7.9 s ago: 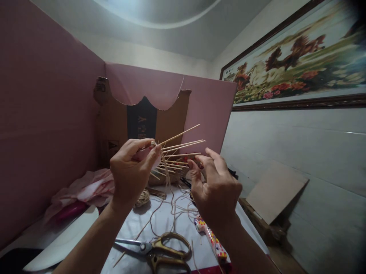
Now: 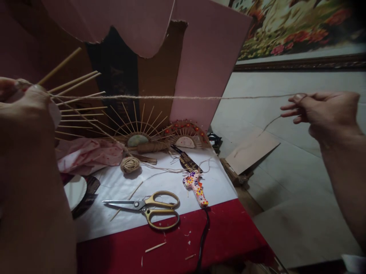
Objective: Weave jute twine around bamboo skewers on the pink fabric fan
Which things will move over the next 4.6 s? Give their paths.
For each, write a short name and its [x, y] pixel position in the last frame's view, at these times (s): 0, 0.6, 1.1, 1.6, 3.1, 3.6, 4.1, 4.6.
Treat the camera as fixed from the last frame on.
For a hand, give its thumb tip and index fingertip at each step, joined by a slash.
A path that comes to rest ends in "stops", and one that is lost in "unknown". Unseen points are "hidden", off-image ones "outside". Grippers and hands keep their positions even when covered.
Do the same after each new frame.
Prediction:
pink fabric fan with bamboo skewers: hidden hidden [118, 121] [123, 124] [134, 131] stops
jute twine strand: [172, 97] [83, 97] [138, 136] [133, 139] [157, 134] [160, 136] [175, 111] [169, 125]
right hand: [291, 99]/[286, 103] [61, 69]/[68, 84] [130, 120]/[139, 136] [132, 140]/[131, 149] [162, 139]/[161, 146] [164, 140]/[163, 145] [185, 107]/[179, 111] [174, 131]/[171, 136]

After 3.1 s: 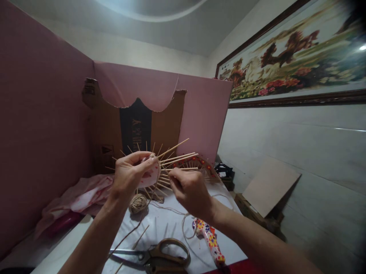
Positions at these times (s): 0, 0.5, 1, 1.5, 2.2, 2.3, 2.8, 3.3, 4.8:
pink fabric fan with bamboo skewers: [150, 171] [150, 171] [152, 170] [150, 171] [149, 173] [151, 172] [154, 172] [157, 170] [158, 171]
jute twine strand: [168, 173] [170, 174] [182, 155] [178, 166] [159, 189] [160, 187] [166, 184] [169, 181] [170, 180]
right hand: [172, 177]/[171, 184] [174, 178]/[173, 183] [189, 153]/[186, 155] [182, 172]/[180, 175] [161, 194]/[159, 203] [163, 193]/[159, 198] [168, 189]/[163, 194] [170, 187]/[165, 191] [172, 187]/[166, 183]

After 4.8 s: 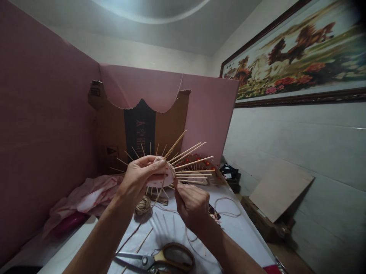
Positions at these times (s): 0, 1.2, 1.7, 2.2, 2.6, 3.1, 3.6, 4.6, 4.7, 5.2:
pink fabric fan with bamboo skewers: [162, 174] [162, 173] [166, 177] [163, 177] [163, 176] [167, 178] [172, 175] [175, 175] [177, 175] [184, 176]
jute twine strand: [175, 183] [190, 167] [205, 151] [208, 159] [196, 185] [181, 192] [187, 188] [189, 192] [189, 190] [194, 199]
left hand: [167, 160]/[165, 160] [170, 164]/[164, 164] [176, 167]/[169, 166] [170, 164]/[165, 164] [167, 161]/[163, 163] [170, 165]/[166, 164] [175, 170]/[172, 164] [171, 161]/[168, 158] [173, 162]/[171, 156] [179, 171]/[177, 158]
right hand: [177, 190]/[171, 186] [196, 174]/[191, 167] [210, 155]/[207, 153] [211, 154]/[211, 161] [205, 189]/[198, 190] [186, 203]/[183, 215] [186, 188]/[183, 195] [185, 183]/[186, 188] [188, 182]/[189, 188] [195, 177]/[200, 186]

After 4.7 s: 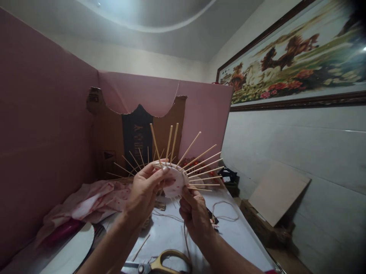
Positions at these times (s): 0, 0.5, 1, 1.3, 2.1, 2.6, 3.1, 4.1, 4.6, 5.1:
pink fabric fan with bamboo skewers: [173, 180] [180, 180] [184, 176] [184, 177] [183, 178] [182, 180] [184, 176] [181, 179] [179, 179] [178, 180]
jute twine strand: [185, 194] [190, 204] [192, 205] [192, 205] [191, 204] [191, 207] [191, 206] [188, 210] stops
left hand: [169, 167]/[168, 160] [175, 176]/[173, 162] [171, 169]/[173, 162] [171, 168]/[171, 166] [171, 168]/[170, 166] [171, 170]/[168, 168] [171, 171]/[171, 162] [171, 168]/[171, 167] [173, 169]/[177, 163] [174, 169]/[175, 163]
right hand: [184, 186]/[186, 193] [192, 181]/[197, 190] [195, 180]/[200, 190] [195, 181]/[200, 189] [195, 183]/[198, 189] [193, 184]/[197, 188] [196, 182]/[200, 189] [191, 185]/[196, 195] stops

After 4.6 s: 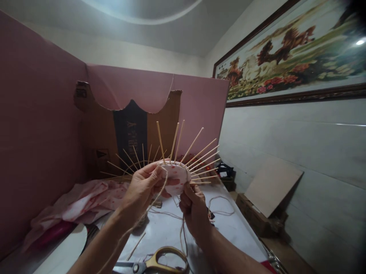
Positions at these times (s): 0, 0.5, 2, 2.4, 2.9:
pink fabric fan with bamboo skewers: [173, 177] [172, 177] [149, 169] [151, 171] [158, 169]
jute twine strand: [184, 209] [183, 209] [179, 187] [178, 189] [163, 181]
left hand: [166, 167]/[171, 160] [167, 167]/[169, 160] [135, 153]/[135, 155] [142, 154]/[140, 155] [154, 158]/[155, 158]
right hand: [185, 182]/[189, 191] [183, 183]/[188, 194] [179, 188]/[182, 194] [179, 190]/[181, 197] [158, 179]/[162, 179]

